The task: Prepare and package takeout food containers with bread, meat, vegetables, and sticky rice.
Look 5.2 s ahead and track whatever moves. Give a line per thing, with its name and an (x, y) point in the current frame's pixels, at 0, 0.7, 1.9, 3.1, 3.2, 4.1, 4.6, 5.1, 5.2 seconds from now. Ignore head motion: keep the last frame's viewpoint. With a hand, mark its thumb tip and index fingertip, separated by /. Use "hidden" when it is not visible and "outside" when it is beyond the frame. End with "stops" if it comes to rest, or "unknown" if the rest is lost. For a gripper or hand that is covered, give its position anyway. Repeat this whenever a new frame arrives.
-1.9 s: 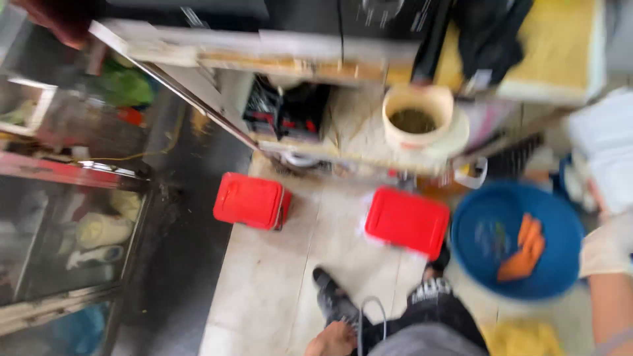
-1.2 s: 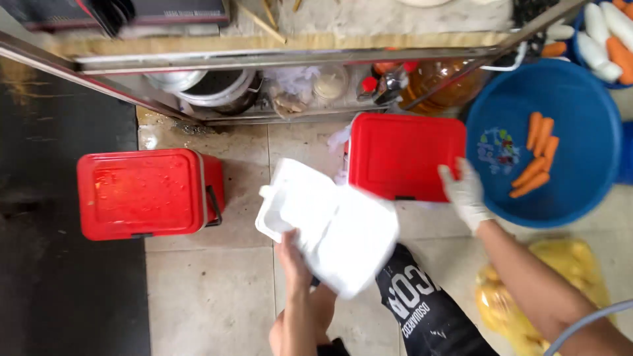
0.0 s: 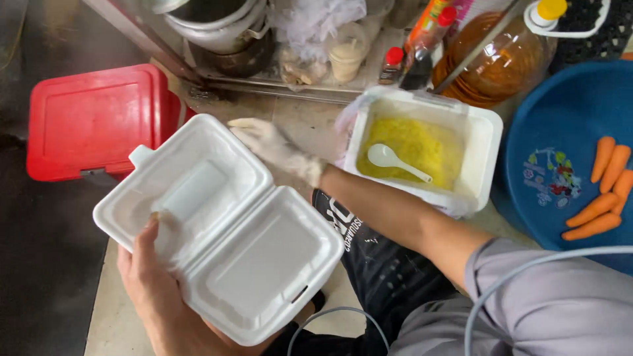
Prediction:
open white foam takeout box: (223, 227) (277, 170) (281, 147) (303, 158) (301, 161) (378, 173) (383, 180) (295, 204) (270, 220)
white plastic rice paddle: (394, 161) (397, 136) (428, 115) (415, 128) (418, 125) (383, 165) (410, 146) (380, 141) (348, 162)
left hand: (149, 224)/(147, 205) (220, 136)/(220, 120) (225, 109)/(229, 96) (259, 115)/(263, 102) (264, 119)/(268, 108) (334, 137)/(338, 133) (359, 160)/(343, 141) (213, 194)/(237, 163) (153, 209)/(205, 178)
right hand: (260, 148)/(252, 132) (404, 143)/(408, 141) (431, 131)/(424, 134) (411, 141)/(415, 148) (420, 141)/(427, 149) (411, 182)/(393, 158) (427, 168)/(416, 142) (395, 140)/(403, 139) (360, 141)/(361, 117)

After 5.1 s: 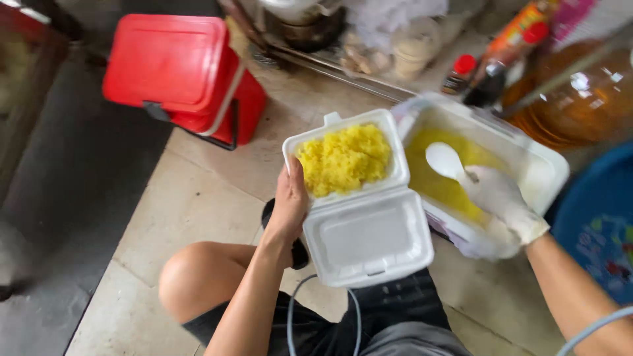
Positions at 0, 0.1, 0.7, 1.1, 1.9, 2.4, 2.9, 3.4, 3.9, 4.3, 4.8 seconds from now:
open white foam takeout box: (356, 200) (330, 207) (257, 181) (269, 155) (257, 205) outside outside hidden hidden hidden hidden
red cooler lid: (163, 61) (163, 61) (173, 70) (235, 46) (473, 206) hidden hidden hidden hidden hidden hidden
white plastic rice paddle: (451, 166) (417, 176) (417, 176) (417, 176) hidden hidden hidden hidden hidden hidden hidden
left hand: (293, 167)/(312, 149) (238, 165)/(280, 154) (145, 199)/(200, 182) (160, 173)/(194, 145) (143, 208)/(188, 173) outside/(160, 348) unknown
right hand: (456, 172)/(463, 174) (421, 164)/(429, 143) (220, 85)/(236, 89) (345, 100)/(349, 88) (493, 249)/(513, 224) (362, 246)/(361, 223) outside unknown

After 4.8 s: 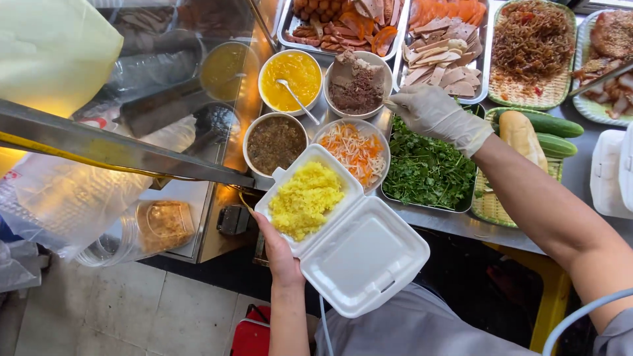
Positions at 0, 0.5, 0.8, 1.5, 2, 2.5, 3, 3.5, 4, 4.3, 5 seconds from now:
open white foam takeout box: (338, 229) (333, 206) (335, 183) (387, 135) (387, 163) (380, 158) (383, 182) (355, 202) (497, 202) outside (585, 262)
metal pâté spoon: (384, 100) (384, 107) (394, 99) (392, 155) (428, 102) (396, 161) (408, 125) (400, 104) (380, 98) (369, 95) (369, 95)
stack of closed white foam boxes: (615, 173) (615, 173) (615, 173) (615, 173) (615, 173) (615, 173) (615, 173) (615, 173) (615, 173) (615, 173) outside
left hand: (254, 213)/(286, 188) (252, 195)/(279, 174) (256, 179)/(279, 155) (293, 148)/(317, 120) (294, 170)/(325, 138) (289, 159)/(319, 131) (288, 178)/(319, 149) (265, 193)/(293, 165) (426, 203)/(438, 164) (539, 238)/(569, 220) (546, 281)/(550, 257)
right hand: (392, 106)/(392, 100) (391, 104)/(386, 107) (425, 88)/(410, 94) (435, 199)/(427, 187) (477, 139)/(463, 126) (427, 213)/(419, 201) (470, 142)/(453, 140) (422, 116)/(418, 111) outside/(603, 206) outside outside/(626, 209)

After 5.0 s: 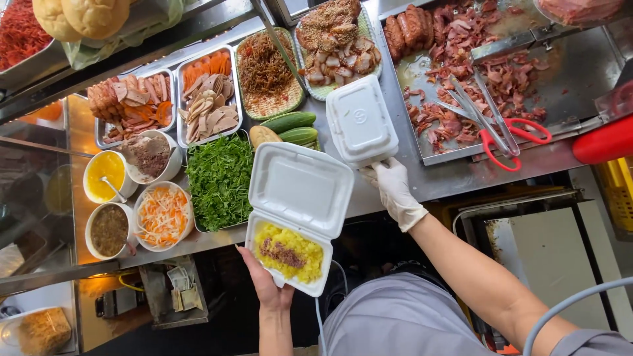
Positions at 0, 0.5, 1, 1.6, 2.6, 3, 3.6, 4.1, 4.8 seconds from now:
open white foam takeout box: (295, 218) (289, 213) (325, 196) (386, 155) outside outside outside outside outside
stack of closed white foam boxes: (361, 121) (369, 97) (374, 90) (374, 90) hidden hidden hidden hidden hidden
left hand: (240, 249)/(269, 225) (232, 245)/(262, 221) (269, 218)/(295, 201) (339, 188)/(358, 175) outside outside outside outside outside
right hand: (372, 157)/(371, 154) (403, 115)/(409, 96) (417, 115)/(422, 102) (493, 117)/(509, 97) outside outside outside outside outside

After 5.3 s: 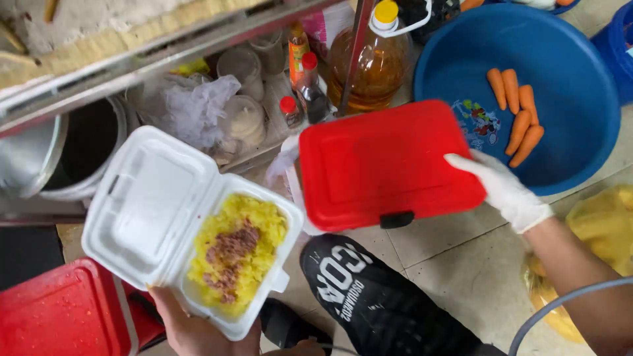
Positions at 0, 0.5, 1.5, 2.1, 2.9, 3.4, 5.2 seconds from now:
open white foam takeout box: (193, 232) (187, 199) (188, 187) (189, 180) (275, 184) (268, 183) (198, 233)
red cooler lid: (388, 164) (523, 129) (496, 135) (496, 135) (496, 135) (496, 135) hidden
white plastic rice paddle: hidden (345, 177) (326, 174) (330, 180) (309, 159) (295, 203) (330, 238)
left hand: (151, 291)/(178, 247) (144, 265)/(169, 216) (139, 252)/(171, 205) (146, 243)/(173, 199) (236, 220)/(263, 186) (230, 223)/(257, 185) (149, 288)/(181, 239)
right hand: (454, 156)/(452, 149) (542, 144)/(551, 148) (340, 163)/(334, 164) (340, 177)/(337, 178) (346, 154)/(330, 142) (356, 214)/(312, 184) unknown

